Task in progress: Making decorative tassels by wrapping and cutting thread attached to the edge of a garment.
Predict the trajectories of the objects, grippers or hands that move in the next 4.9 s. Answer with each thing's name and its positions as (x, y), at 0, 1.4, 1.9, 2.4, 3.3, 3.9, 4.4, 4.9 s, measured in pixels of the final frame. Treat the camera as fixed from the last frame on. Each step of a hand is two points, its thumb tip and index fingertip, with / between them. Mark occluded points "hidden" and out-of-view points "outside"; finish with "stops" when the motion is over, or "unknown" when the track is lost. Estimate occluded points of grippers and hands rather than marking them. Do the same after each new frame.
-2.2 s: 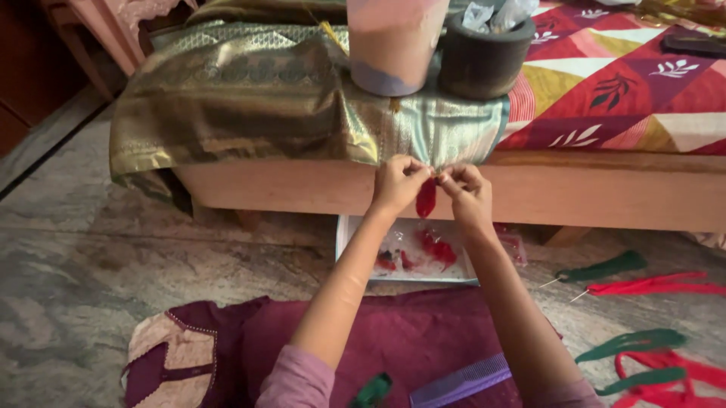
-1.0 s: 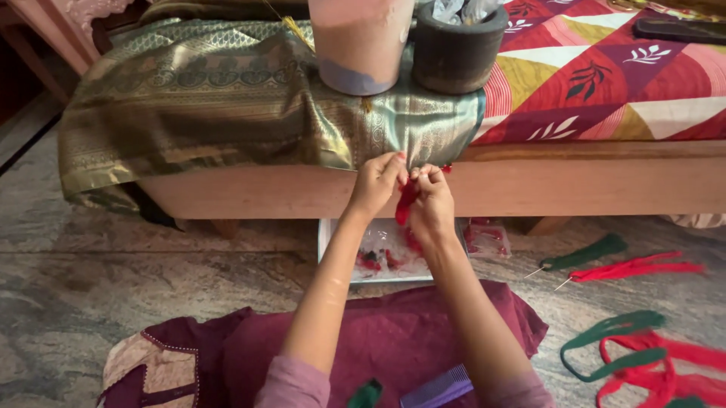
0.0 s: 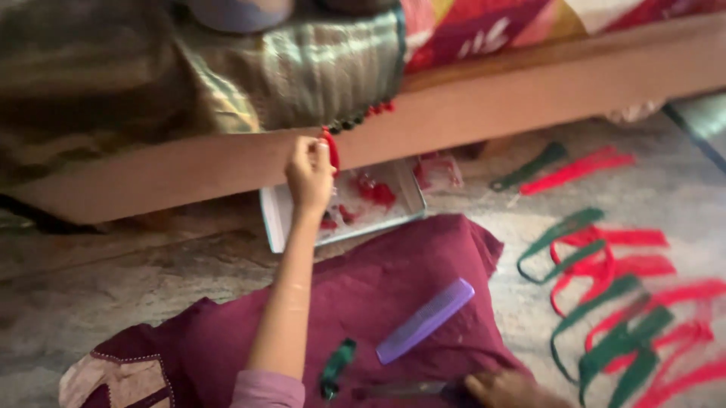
black-handled metal scissors: (429, 389) (393, 210) (392, 211) (412, 211) (418, 151) (399, 150) (400, 156) (400, 179)
short red thread bundle: (331, 152) (335, 186) (330, 186) (328, 180) (325, 188) (322, 184) (324, 187) (307, 199)
green and gold saree with tassels: (187, 74) (179, 90) (179, 92) (180, 91) (186, 89) (180, 91) stops
left hand: (322, 139)/(322, 144) (314, 159)/(315, 163) (312, 158)/(315, 161) (321, 149)/(326, 148) (321, 154)/(334, 157) (322, 158)/(332, 161) (323, 159)/(335, 160) (303, 168)/(313, 169)
right hand: (488, 387)/(476, 376) (412, 238)/(423, 246) (412, 244)/(425, 249) (431, 248)/(443, 247) (448, 193)/(468, 165) (430, 180)/(445, 154) (442, 185)/(452, 162) (441, 221)/(450, 202)

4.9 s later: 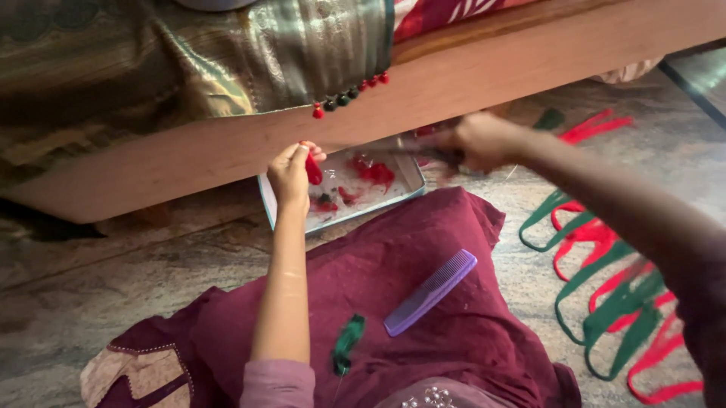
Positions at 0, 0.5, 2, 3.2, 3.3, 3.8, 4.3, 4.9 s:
black-handled metal scissors: (403, 148) (430, 373) hidden hidden hidden hidden hidden hidden
short red thread bundle: (313, 169) (314, 167) (301, 321) (324, 323) stops
green and gold saree with tassels: (176, 62) (176, 62) (161, 78) (149, 75) (149, 75) (155, 70) (158, 71) (159, 74)
left hand: (304, 144)/(315, 146) (305, 147)/(317, 148) (320, 139)/(320, 137) (303, 132)/(310, 133) (302, 130)/(312, 130) (305, 129)/(321, 130) (321, 131)/(330, 135) (334, 138)/(334, 134)
right hand: (444, 189)/(452, 171) (437, 331)/(432, 323) (311, 324)/(320, 339) (357, 141)/(356, 132) (380, 116)/(370, 121) (406, 92)/(403, 92) (388, 110)/(386, 113) (351, 146)/(358, 131)

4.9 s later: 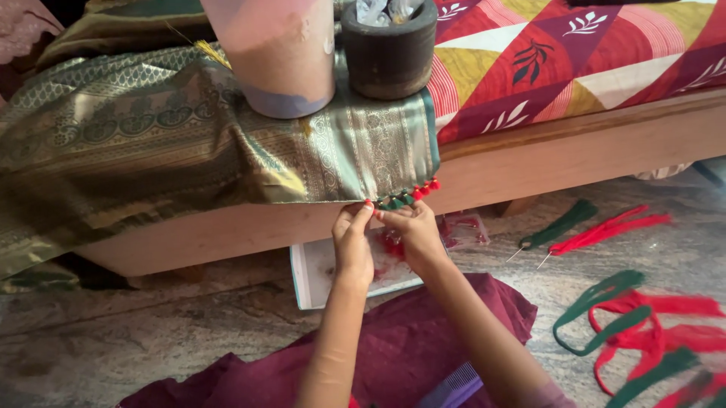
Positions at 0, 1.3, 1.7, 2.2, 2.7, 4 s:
left hand: (368, 206)/(368, 202) (396, 205)/(397, 203) (348, 196)/(399, 183) (373, 194)/(391, 193) (375, 192)/(413, 184) (357, 203)/(369, 207)
right hand: (383, 214)/(390, 200) (442, 175)/(440, 180) (448, 174)/(445, 174) (429, 186)/(427, 183) (436, 205)/(447, 176) (454, 176)/(458, 174)

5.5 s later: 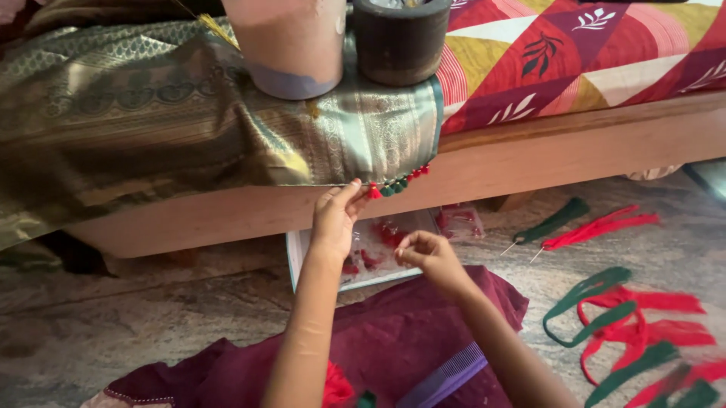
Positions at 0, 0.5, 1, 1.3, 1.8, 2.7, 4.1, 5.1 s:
black-handled metal scissors: hidden hidden hidden (472, 293) (471, 220) (466, 207) stops
left hand: (354, 183)/(358, 187) (368, 179)/(369, 182) (370, 182)/(369, 186) (368, 191)/(370, 190) stops

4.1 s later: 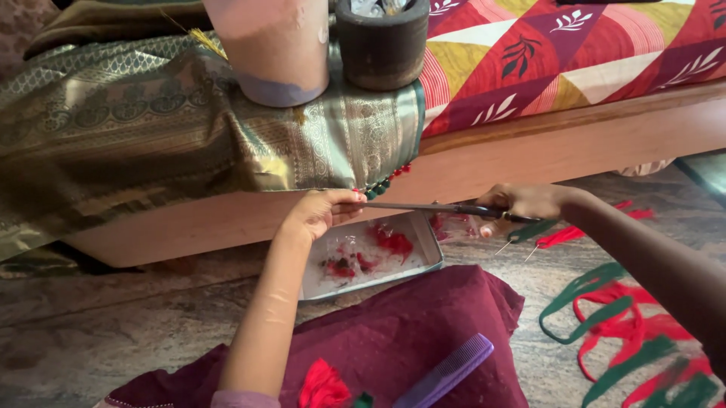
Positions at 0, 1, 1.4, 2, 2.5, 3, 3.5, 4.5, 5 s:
black-handled metal scissors: (449, 209) (446, 204) (449, 209) (452, 208) (451, 208) (460, 233) (443, 370) (468, 383) (468, 383)
left hand: (356, 195)/(359, 195) (358, 192)/(361, 191) (359, 195)/(362, 193) (360, 192)/(362, 190) (364, 192)/(366, 190) (363, 197)/(364, 201) (359, 186)/(365, 195) (366, 201)/(375, 201) (365, 201)/(378, 202)
right hand: (482, 235)/(493, 229) (477, 233)/(478, 224) (483, 239)/(493, 230) (484, 236)/(491, 232) (480, 237)/(486, 232) (492, 260)/(497, 252) (474, 372)/(469, 358) (380, 210)/(376, 202) (368, 187)/(362, 200)

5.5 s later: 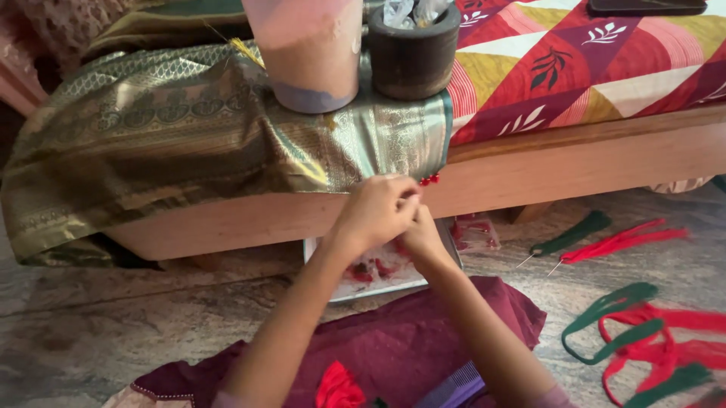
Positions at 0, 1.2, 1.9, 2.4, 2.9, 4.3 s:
black-handled metal scissors: (485, 406) (485, 406) (485, 406) outside hidden (441, 233)
green and gold saree with tassels: (238, 133) (245, 137) (247, 139) (259, 139) (255, 136) (251, 136)
left hand: (412, 200)/(411, 201) (386, 214)/(384, 213) (382, 205)/(390, 209) (394, 204)/(404, 201) (391, 178)/(401, 176) (380, 170)/(390, 168)
right hand: (390, 211)/(381, 213) (396, 213)/(392, 215) (406, 239)/(402, 242) outside outside (436, 288)/(465, 293)

